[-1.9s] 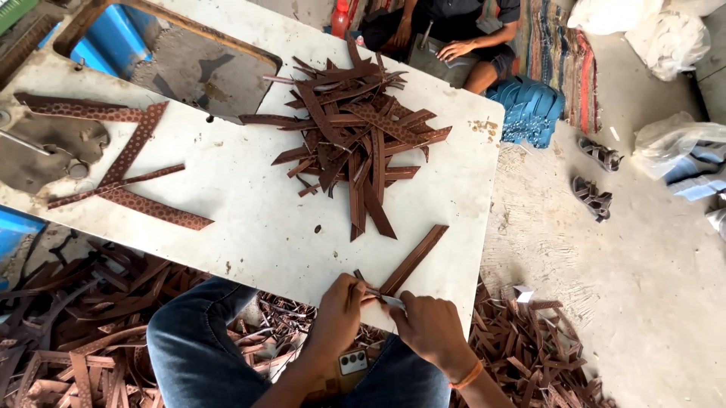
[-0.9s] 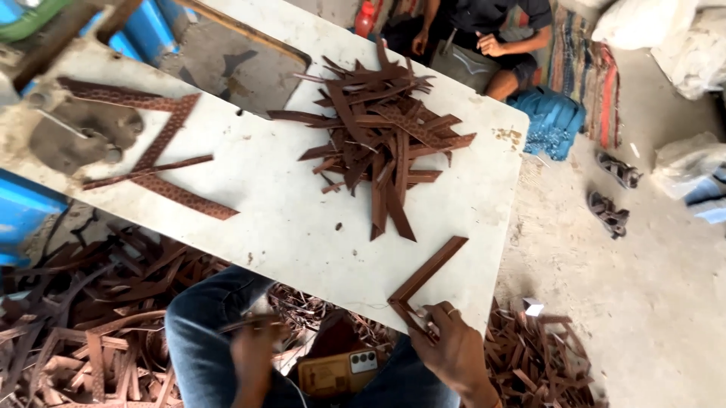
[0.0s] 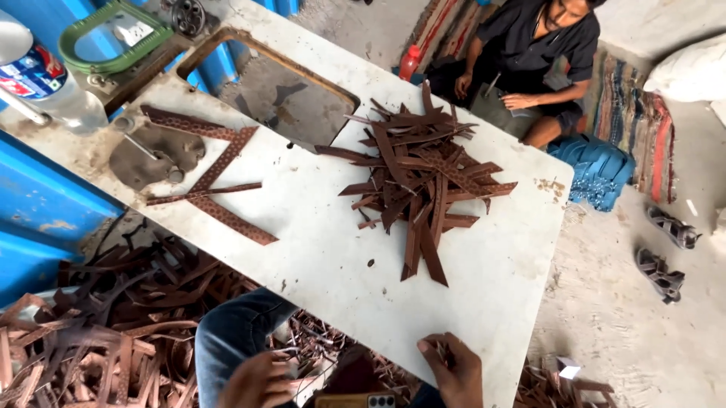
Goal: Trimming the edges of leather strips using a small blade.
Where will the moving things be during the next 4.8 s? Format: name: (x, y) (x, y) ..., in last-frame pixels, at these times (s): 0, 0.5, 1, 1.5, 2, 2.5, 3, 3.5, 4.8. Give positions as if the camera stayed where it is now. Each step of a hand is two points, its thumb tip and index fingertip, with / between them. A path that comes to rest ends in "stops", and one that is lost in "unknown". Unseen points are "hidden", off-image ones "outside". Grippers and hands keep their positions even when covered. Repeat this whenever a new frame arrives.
small metal blade with red handle: (445, 355) (441, 350) (447, 344) (507, 376) (496, 390) (479, 359) (477, 367) (467, 361) (459, 354)
brown V-shaped leather strap: hidden hidden (423, 181) (455, 342) (453, 306) (451, 314) (455, 320) stops
left hand: (281, 344)/(290, 343) (383, 146)/(361, 150) (434, 171)/(434, 160) (448, 324)/(440, 311) (443, 325)/(442, 316) (429, 356)/(435, 333) (440, 337)/(438, 337) (442, 331)/(438, 334) (447, 333)/(440, 338)
right hand: (422, 345)/(424, 348) (426, 337)/(428, 345) (434, 329)/(433, 336) (487, 364)/(474, 359) (478, 376)/(482, 372) (469, 356)/(467, 373) (459, 365)/(471, 380) (453, 363)/(469, 374) (450, 357)/(472, 381)

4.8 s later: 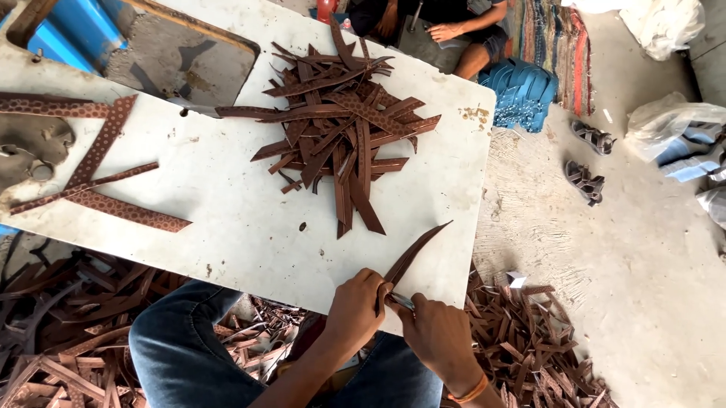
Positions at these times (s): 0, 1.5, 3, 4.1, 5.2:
small metal blade with red handle: (403, 301) (400, 295) (390, 294) (378, 290) (375, 289)
brown V-shaped leather strap: (397, 272) (392, 269) (383, 264) (378, 263) (376, 267)
left hand: (387, 285)/(382, 290) (370, 285)/(372, 285) (365, 283)/(364, 278) (355, 280)/(348, 285) (333, 276)/(339, 279)
right hand: (393, 307)/(417, 324) (396, 302)/(412, 315) (385, 300)/(403, 311) (370, 297)/(394, 306) (369, 296)/(386, 305)

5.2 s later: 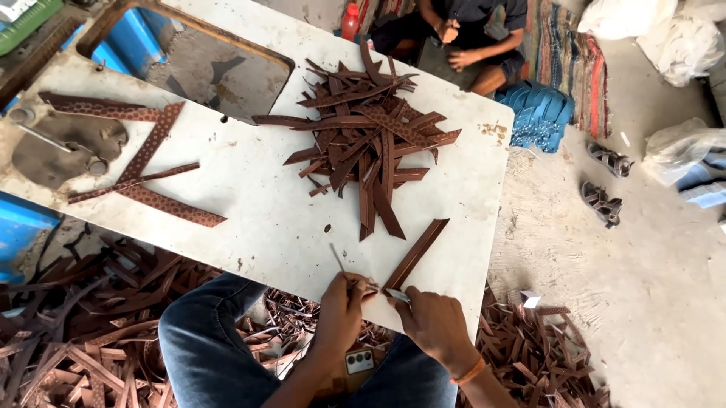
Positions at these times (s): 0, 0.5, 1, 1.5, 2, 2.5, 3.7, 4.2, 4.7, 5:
small metal blade with red handle: (398, 296) (412, 301) (417, 305) (420, 309) (421, 293) (425, 292) (438, 317) (459, 296) (458, 298) (450, 302)
brown V-shaped leather strap: (400, 274) (415, 282) hidden hidden hidden hidden hidden hidden hidden hidden
brown V-shaped leather strap: hidden hidden hidden hidden (421, 185) (419, 188) (421, 274) stops
left hand: (359, 281)/(364, 284) (250, 310)/(256, 306) unknown
right hand: (393, 302)/(409, 312) (399, 309)/(415, 295) (329, 321)/(326, 304) (410, 297)/(407, 302) (409, 286)/(407, 295) (412, 284)/(407, 292) (430, 324)/(441, 299) (451, 301)/(459, 299) (434, 293)/(432, 289) (442, 302)/(439, 313)

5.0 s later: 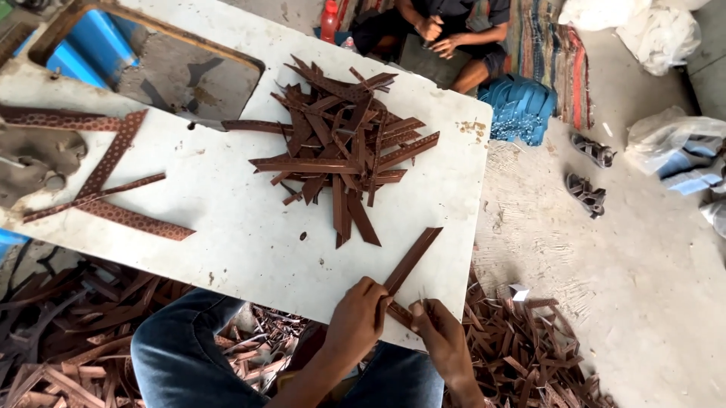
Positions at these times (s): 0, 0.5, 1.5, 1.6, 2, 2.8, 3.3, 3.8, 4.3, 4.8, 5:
small metal blade with red handle: (424, 308) (416, 320) (405, 314) (405, 313) (404, 312) (401, 307) (403, 305) (403, 308) (400, 304) stops
left hand: (385, 305)/(383, 297) (384, 298)/(381, 300) (385, 300)/(382, 300) (385, 299)/(382, 301) (386, 300)/(382, 301) (382, 300)/(378, 299) (382, 305)/(381, 301) (375, 294)/(375, 297) (376, 293)/(377, 298) (373, 291)/(374, 297) (371, 289)/(374, 298)
right hand: (417, 309)/(414, 320) (405, 318)/(419, 334) (402, 318)/(421, 334) (401, 318)/(422, 334) (400, 318)/(417, 332) (400, 313)/(418, 325) (399, 313)/(420, 323) (404, 313)/(418, 324) (402, 311)/(416, 321) (396, 313)/(411, 320) (394, 312)/(412, 323)

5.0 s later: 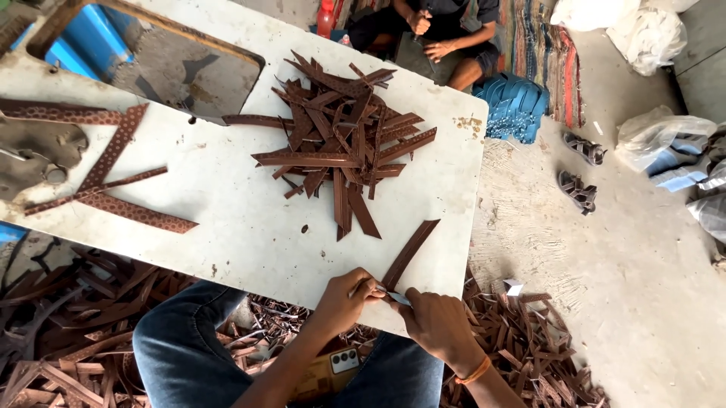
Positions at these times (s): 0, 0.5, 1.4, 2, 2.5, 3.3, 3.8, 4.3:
right hand: (396, 305)/(414, 316) (397, 303)/(415, 310) (401, 305)/(416, 317) (394, 301)/(408, 306) (397, 304)/(409, 317) (390, 297)/(406, 306) (389, 304)/(400, 308) (386, 305)/(402, 314)

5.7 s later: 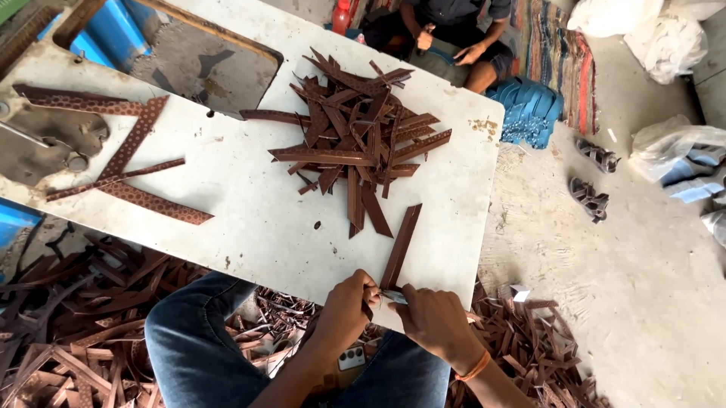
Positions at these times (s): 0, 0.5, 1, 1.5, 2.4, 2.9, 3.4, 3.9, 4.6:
small metal blade with red handle: (395, 297) (392, 294) (392, 295) (388, 300) (388, 294) (387, 310) (349, 339) (410, 296) (412, 287)
brown V-shaped leather strap: (392, 269) (394, 268) (393, 268) (381, 274) (381, 272) (375, 285) (290, 314) hidden hidden
brown V-shaped leather strap: (322, 156) (322, 156) (322, 156) (322, 156) (322, 156) (322, 156) (322, 156) (322, 156) (334, 210)
left hand: (372, 294)/(370, 291) (371, 297)/(371, 293) (369, 292)/(369, 294) (353, 295)/(356, 299) (345, 304)/(348, 308) (282, 336)/(268, 313) (304, 335)/(319, 329) unknown
right hand: (393, 302)/(406, 303) (393, 300)/(405, 303) (391, 303)/(400, 303) (384, 308)/(394, 309) (381, 305)/(393, 307) (380, 315)/(391, 305) (342, 353)/(344, 329) (392, 292)/(392, 295) (396, 277)/(395, 287)

